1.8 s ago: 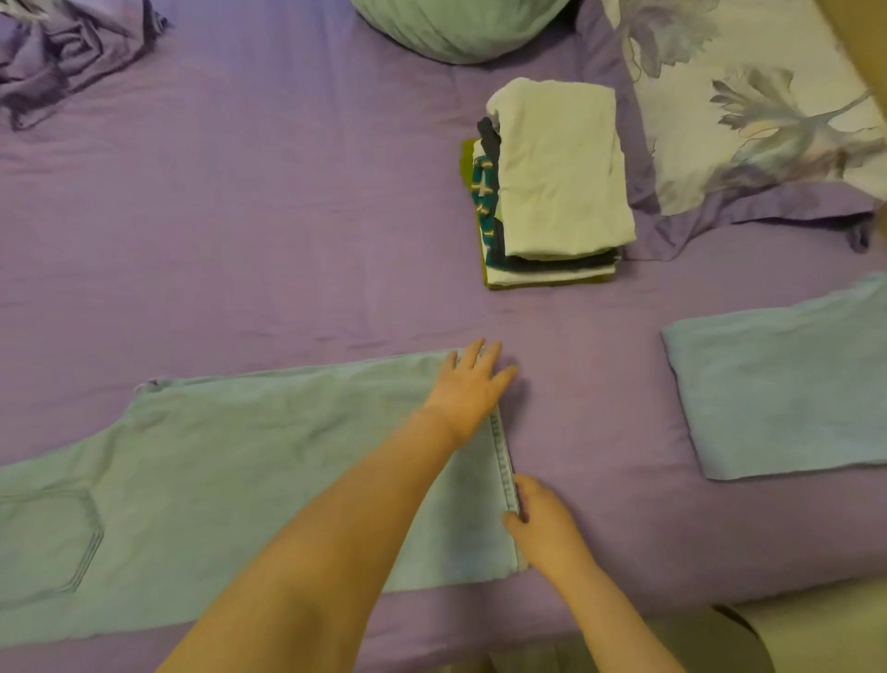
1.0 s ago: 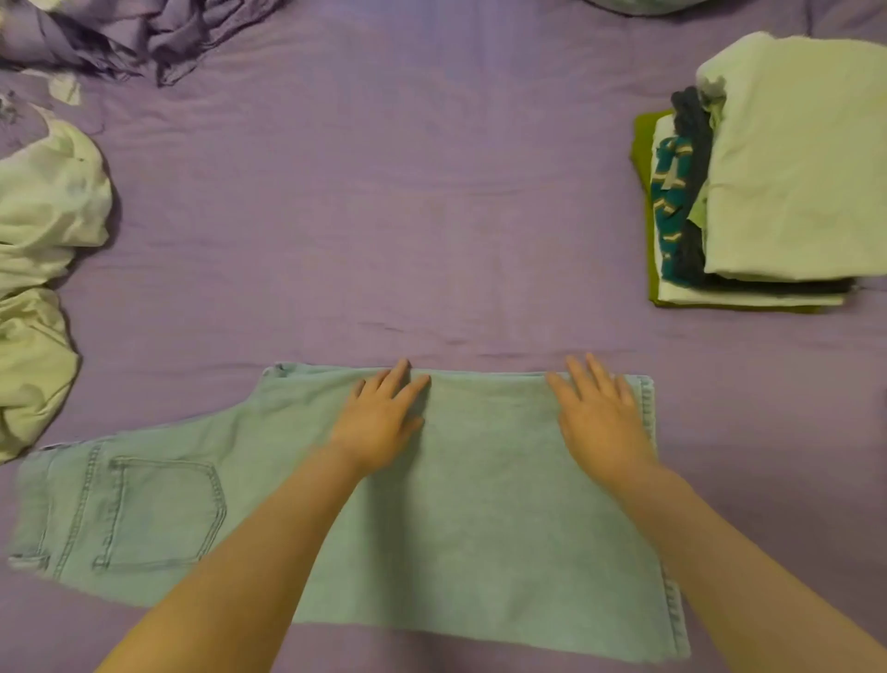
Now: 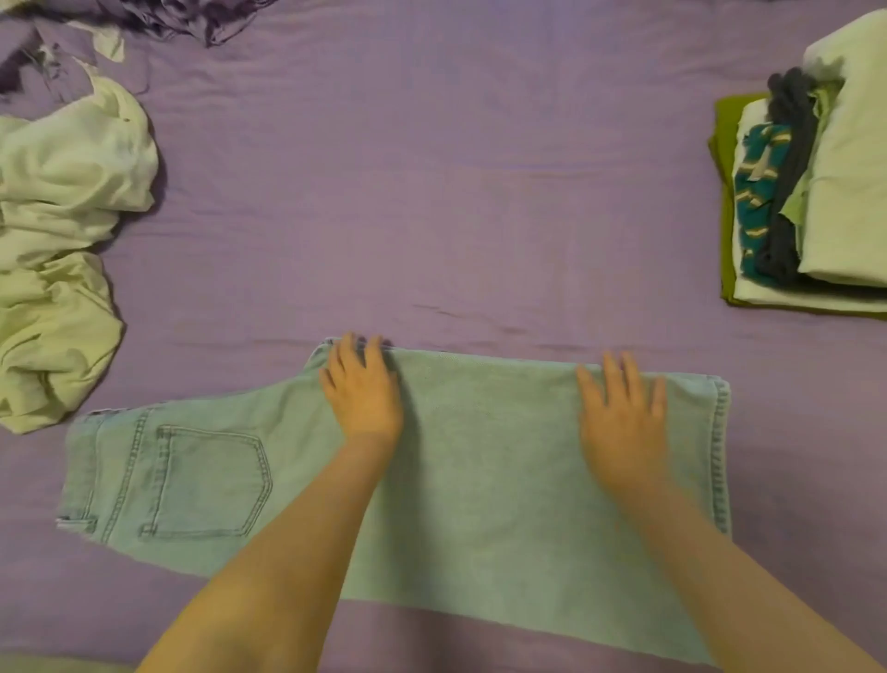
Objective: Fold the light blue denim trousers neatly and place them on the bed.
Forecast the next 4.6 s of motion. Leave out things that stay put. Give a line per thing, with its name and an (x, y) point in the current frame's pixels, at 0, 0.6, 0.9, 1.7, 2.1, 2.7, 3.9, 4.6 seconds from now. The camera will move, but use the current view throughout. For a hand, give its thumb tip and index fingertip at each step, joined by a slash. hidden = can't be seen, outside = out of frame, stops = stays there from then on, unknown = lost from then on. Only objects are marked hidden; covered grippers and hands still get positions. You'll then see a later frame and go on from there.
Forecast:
light blue denim trousers: (423, 486) (423, 486) (423, 486) (423, 486) (393, 460) (305, 511) (503, 474) (492, 495)
left hand: (387, 367)/(373, 337) (536, 588)/(526, 514) (399, 572)/(406, 512) (111, 461)/(77, 442) (114, 465)/(94, 433) (79, 549)/(43, 486) (525, 567)/(510, 526) (388, 431)/(384, 385)
right hand: (599, 418)/(590, 373) (582, 597)/(596, 518) (502, 584)/(483, 522) (202, 513)/(218, 448) (184, 502)/(206, 441) (70, 506)/(20, 462) (516, 490)/(530, 418) (487, 475)/(520, 426)

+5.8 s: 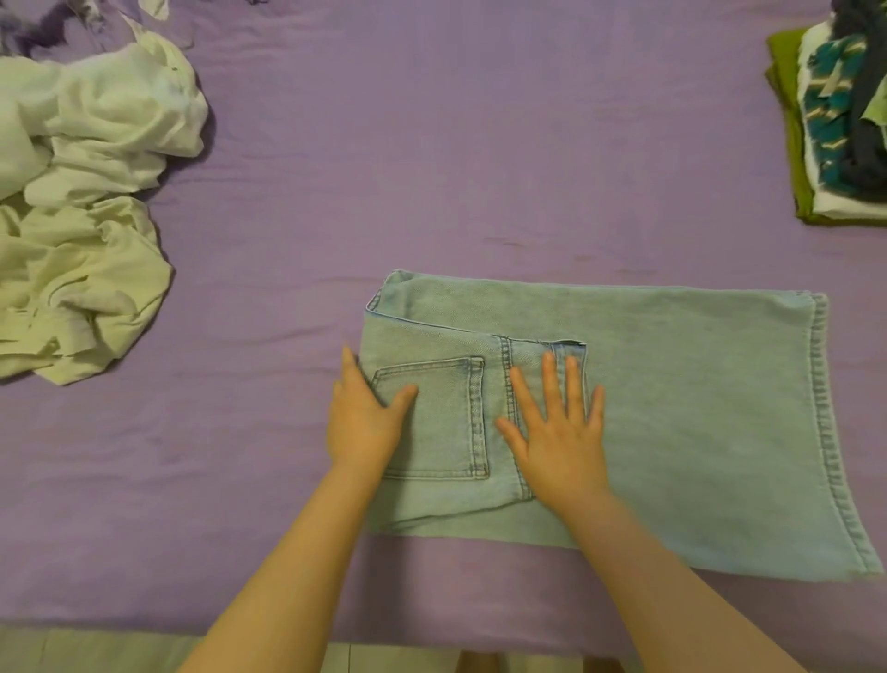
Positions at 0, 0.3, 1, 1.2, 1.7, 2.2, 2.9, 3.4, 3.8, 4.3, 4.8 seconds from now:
light blue denim trousers: (603, 416) (613, 432) (813, 491) (813, 470) (763, 428) (739, 422) outside outside outside outside outside
left hand: (414, 382)/(357, 352) (411, 369)/(411, 363) (759, 295)/(838, 215) (879, 307)/outside (750, 414)/(751, 350) (683, 391)/(636, 382) outside outside outside outside outside
right hand: (502, 419)/(520, 370) (477, 413)/(515, 340) (834, 473)/outside outside (823, 447)/(848, 409) (847, 405)/(818, 427) outside outside outside outside outside

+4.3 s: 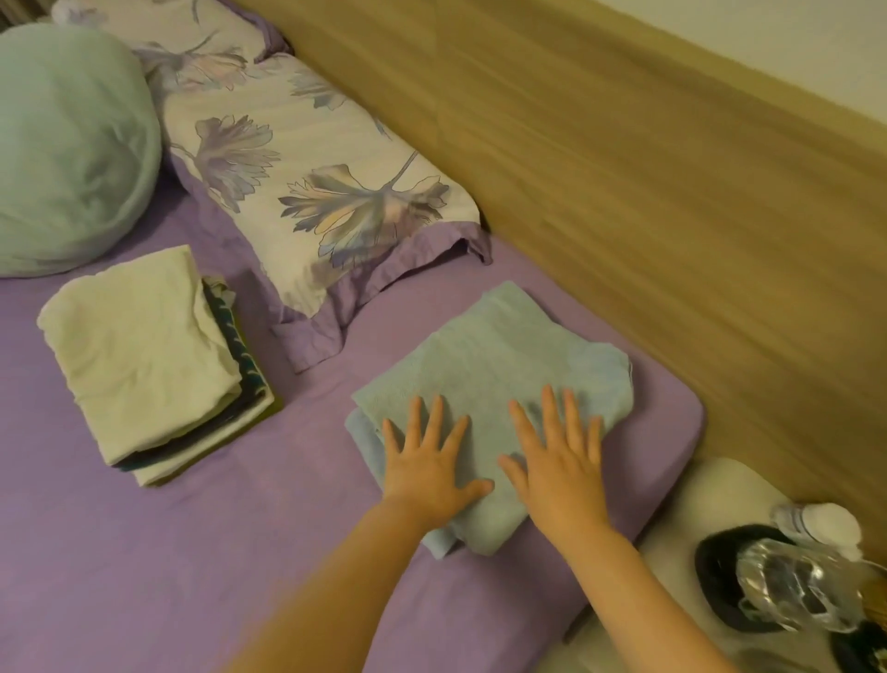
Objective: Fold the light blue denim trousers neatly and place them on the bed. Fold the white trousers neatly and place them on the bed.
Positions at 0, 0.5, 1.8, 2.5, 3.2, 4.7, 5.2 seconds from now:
left hand: (493, 479)/(463, 409) (453, 489)/(440, 430) unknown
right hand: (499, 454)/(516, 394) (479, 466)/(501, 421) unknown

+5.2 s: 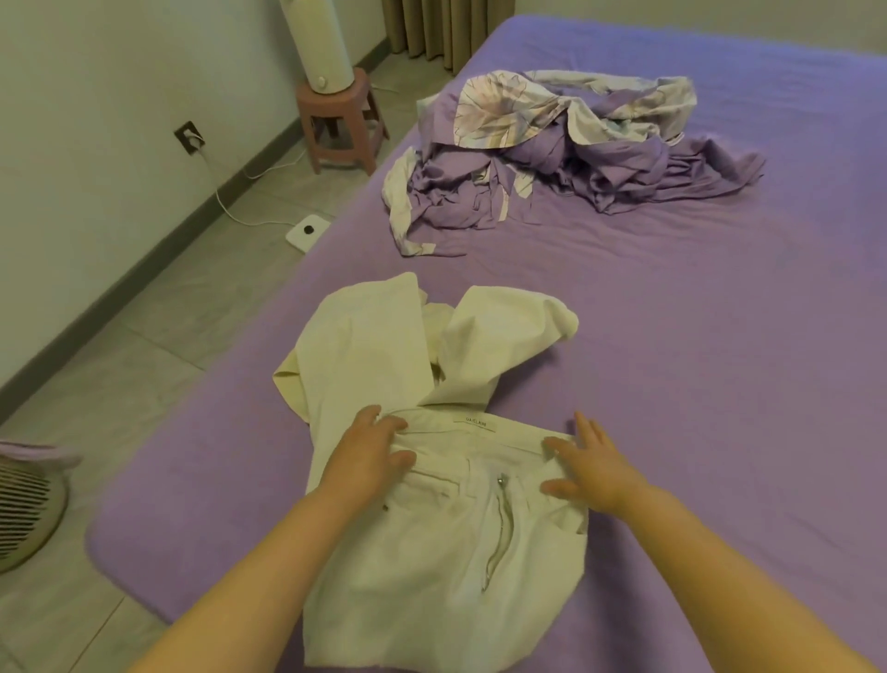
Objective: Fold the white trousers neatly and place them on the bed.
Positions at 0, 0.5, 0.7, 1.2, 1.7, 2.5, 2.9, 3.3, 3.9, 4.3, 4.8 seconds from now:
white trousers: (437, 500) (454, 494) (480, 445) (835, 335) outside outside outside (733, 652) (728, 670) (719, 671) (688, 650)
left hand: (411, 452)/(403, 422) (393, 428)/(375, 440) (398, 372)/(387, 382) unknown
right hand: (543, 483)/(547, 440) (606, 451)/(623, 452) (751, 424)/(783, 418) unknown

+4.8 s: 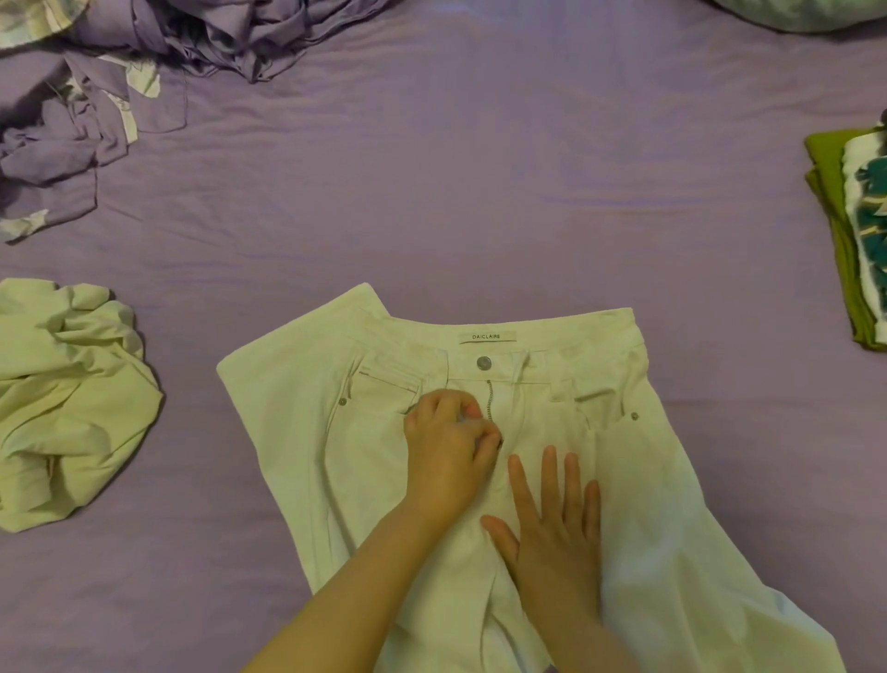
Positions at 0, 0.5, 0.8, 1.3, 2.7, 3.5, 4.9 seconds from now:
white trousers: (478, 520) (480, 508) (484, 503) (487, 486) (500, 503) (525, 521) (512, 516)
left hand: (490, 436)/(491, 438) (490, 356)/(489, 360) (491, 363)/(477, 331) (485, 358)/(475, 351) (509, 341)/(508, 367) (530, 387)/(507, 397) (380, 346)/(359, 358)
right hand: (492, 507)/(523, 452) (497, 503)/(512, 456) (518, 468)/(515, 449) (521, 379)/(502, 354) (517, 365)/(518, 359) (527, 378)/(522, 376) (591, 336)/(604, 346)

